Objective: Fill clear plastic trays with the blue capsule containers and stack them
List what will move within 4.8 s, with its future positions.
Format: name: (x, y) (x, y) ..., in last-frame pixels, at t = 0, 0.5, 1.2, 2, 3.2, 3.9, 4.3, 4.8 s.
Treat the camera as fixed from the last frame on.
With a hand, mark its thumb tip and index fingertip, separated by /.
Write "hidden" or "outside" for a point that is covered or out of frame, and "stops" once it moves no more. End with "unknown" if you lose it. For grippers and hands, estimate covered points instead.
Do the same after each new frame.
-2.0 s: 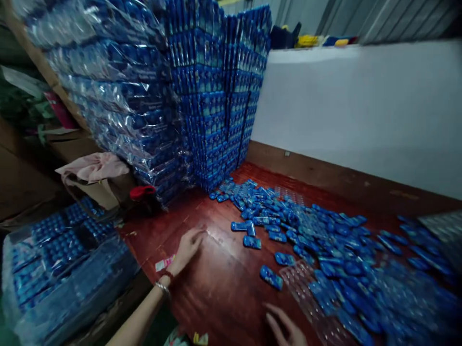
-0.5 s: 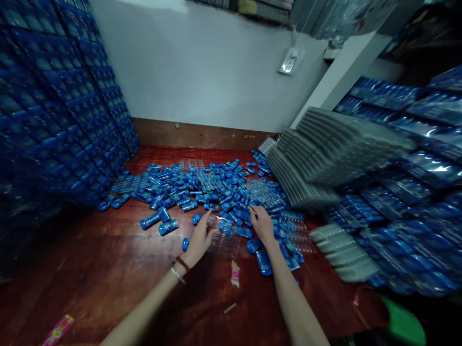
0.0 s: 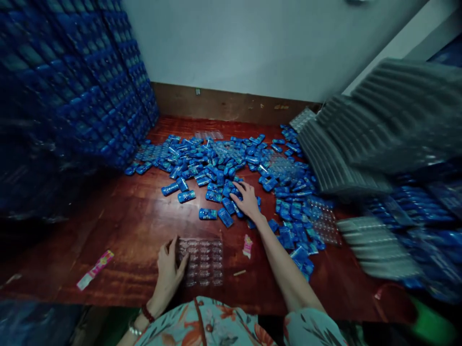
clear plastic tray: (201, 262) (191, 267) stops
blue capsule container: (208, 213) (196, 215) (173, 230) hidden (184, 237) (187, 224) (187, 240) (188, 251)
blue capsule container: (225, 217) (213, 224) (220, 243) (210, 254) (205, 250) (204, 249) stops
left hand: (185, 253)/(178, 237) (195, 218)/(192, 207) (172, 233)/(174, 231) (179, 214)/(181, 213) (178, 251)/(180, 237) (190, 235)/(193, 225) (178, 251)/(188, 238) (182, 265)/(197, 258)
right hand: (232, 193)/(233, 182) (213, 226)/(210, 218) (228, 250)/(219, 239) (224, 263)/(213, 252) (217, 255)/(210, 249) (216, 256)/(208, 251) (215, 260)/(207, 252) (209, 261)/(199, 253)

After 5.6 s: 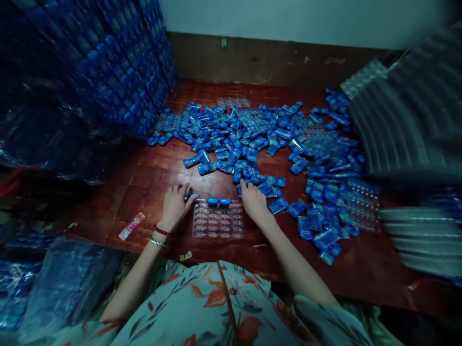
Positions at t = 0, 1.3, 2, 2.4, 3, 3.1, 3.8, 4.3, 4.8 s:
blue capsule container: (188, 197) (214, 212) (210, 209) stops
blue capsule container: (240, 189) (225, 213) (222, 209) stops
blue capsule container: (207, 168) (207, 168) (203, 169) (189, 192) (207, 221) (207, 220) (210, 211) stops
blue capsule container: hidden (234, 179) (230, 174) (247, 200) (223, 223) (220, 222) (222, 212) stops
blue capsule container: hidden hidden hidden hidden (204, 157) (204, 157) (204, 157) (204, 157) (201, 179)
blue capsule container: hidden hidden hidden hidden (259, 204) (259, 204) (258, 204) (245, 227) (229, 227)
blue capsule container: (191, 161) (191, 161) (191, 161) (191, 161) (191, 161) (191, 161) (191, 162) (183, 178) (175, 178)
left hand: (195, 195)/(190, 186) (209, 220)/(219, 214) (206, 172)/(202, 166) (187, 194)/(189, 190) (201, 230)/(212, 222) (203, 231)/(214, 221) (188, 175)/(188, 165) (183, 180)/(181, 176) unknown
right hand: (243, 194)/(242, 181) (231, 219)/(223, 215) (237, 185)/(225, 181) (247, 205)/(245, 197) (226, 227)/(220, 227) (222, 226)/(219, 228) (270, 202)/(255, 191) (247, 228)/(246, 220) (237, 233)/(233, 225)

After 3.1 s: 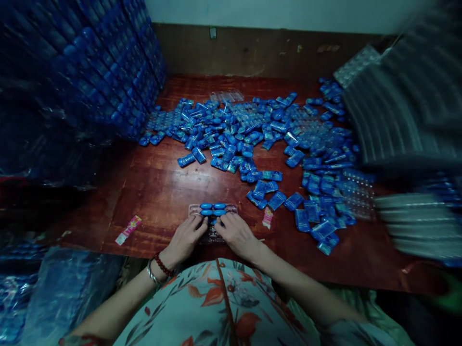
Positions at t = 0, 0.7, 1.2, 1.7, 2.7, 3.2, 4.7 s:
blue capsule container: (199, 155) (199, 155) (199, 155) (197, 176) (190, 228) (197, 221) (209, 211)
blue capsule container: (256, 200) (256, 199) (244, 224) (228, 225) (221, 225) (218, 223) (222, 213)
blue capsule container: (186, 161) (185, 160) (178, 178) (169, 179) (169, 179) (169, 179) (171, 184)
left hand: (202, 230)/(213, 220) (184, 175)/(183, 164) (179, 179)/(177, 176) unknown
right hand: (220, 225)/(218, 226) (268, 196)/(253, 186) (246, 224)/(245, 217) (236, 230)/(232, 222) (230, 230)/(218, 225) (226, 232)/(217, 219) (257, 212)/(257, 201)

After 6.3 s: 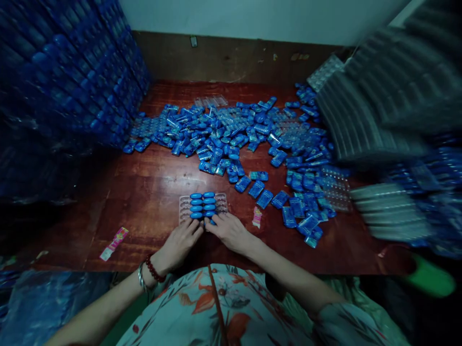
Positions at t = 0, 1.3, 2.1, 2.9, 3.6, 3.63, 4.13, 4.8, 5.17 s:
blue capsule container: (265, 199) (233, 240) (192, 234) (195, 228) (201, 226) stops
blue capsule container: (279, 199) (266, 222) (212, 230) (211, 229) (215, 227) stops
blue capsule container: hidden hidden hidden (207, 168) (200, 174) (197, 176) (171, 194) (186, 197) (191, 192)
blue capsule container: hidden (243, 184) (243, 184) (243, 184) (244, 191) (245, 192) (234, 191) (224, 195) (228, 193)
left hand: (194, 235)/(206, 228) (238, 244)/(244, 236) (183, 243)/(192, 233) (190, 236)/(201, 226) (200, 179)/(197, 172) (197, 181)/(194, 174) (172, 197)/(167, 190) (180, 202)/(189, 197) (191, 196)/(196, 196)
right hand: (215, 227)/(206, 222) (266, 222)/(261, 217) (221, 234)/(209, 230) (211, 235)/(203, 227) (245, 196)/(242, 186) (246, 198)/(243, 187) (237, 192)/(235, 185) (233, 199)/(220, 193) (231, 198)/(222, 194)

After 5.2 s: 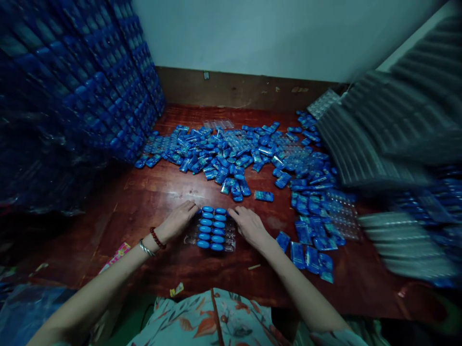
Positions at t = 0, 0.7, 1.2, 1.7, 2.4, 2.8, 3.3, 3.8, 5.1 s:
blue capsule container: hidden (230, 186) (200, 181) (190, 221) (195, 219) stops
blue capsule container: (245, 189) (251, 188) (240, 228) (234, 223) stops
blue capsule container: hidden hidden hidden (209, 180) (209, 180) (209, 180) (172, 211) (191, 225) (193, 225)
blue capsule container: hidden (240, 196) (240, 196) (240, 196) (240, 196) (243, 195) (246, 231) (234, 230) (233, 227)
blue capsule container: hidden hidden (250, 188) (250, 188) (250, 188) (250, 188) (250, 188) (250, 188) (259, 225)
left hand: (196, 214)/(200, 214) (230, 193)/(232, 180) (201, 183)/(201, 180) (189, 224)/(192, 221) (191, 226)/(200, 218) (212, 177)/(210, 170) (171, 212)/(168, 205) (183, 230)/(190, 223) unknown
right hand: (236, 218)/(226, 213) (256, 192)/(253, 189) (247, 235)/(242, 227) (239, 227)/(230, 222) (249, 207)/(246, 200) (243, 200)/(247, 194) (252, 238)/(252, 232) (243, 233)/(235, 231) (264, 225)/(263, 217)

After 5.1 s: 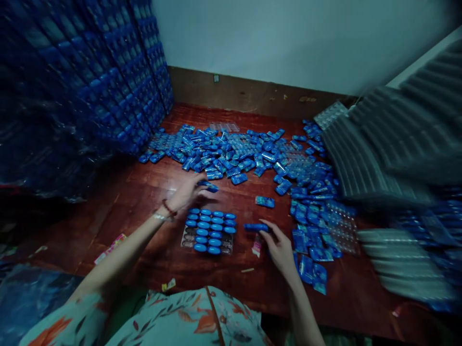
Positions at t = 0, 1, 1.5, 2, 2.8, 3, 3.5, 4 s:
clear plastic tray: (208, 234) (208, 234) (208, 234) (208, 234) (208, 234) (208, 232) (207, 228) (210, 224)
blue capsule container: (216, 235) (216, 235) (216, 235) (216, 235) (216, 235) (216, 235) (215, 229) (215, 225)
blue capsule container: (214, 242) (214, 242) (214, 242) (214, 242) (214, 242) (214, 242) (215, 238) (215, 233)
blue capsule container: (200, 248) (200, 248) (200, 248) (200, 248) (200, 248) (200, 248) (202, 244) (203, 239)
blue capsule container: (214, 250) (214, 250) (214, 250) (214, 250) (214, 250) (214, 250) (215, 245) (215, 241)
blue capsule container: (230, 223) (230, 223) (230, 223) (230, 223) (230, 223) (230, 223) (228, 217) (229, 213)
blue capsule container: (230, 230) (230, 230) (230, 230) (230, 230) (230, 230) (230, 230) (227, 223) (228, 219)
blue capsule container: (256, 228) (228, 237) (228, 234) (228, 234) (228, 234) (228, 234) (226, 230) (228, 226)
blue capsule container: hidden (213, 174) (213, 174) (205, 195) (187, 241) (187, 242) (187, 235) hidden
blue capsule container: (265, 202) (265, 202) (264, 200) (255, 242) (228, 242) (226, 242) (226, 239) hidden
right hand: (260, 228)/(259, 220) (230, 240)/(223, 236) (270, 203)/(271, 195) (256, 243)/(255, 238) (232, 246)/(224, 243) (229, 244)/(224, 245) (235, 243)/(225, 234) (228, 239)/(221, 234)

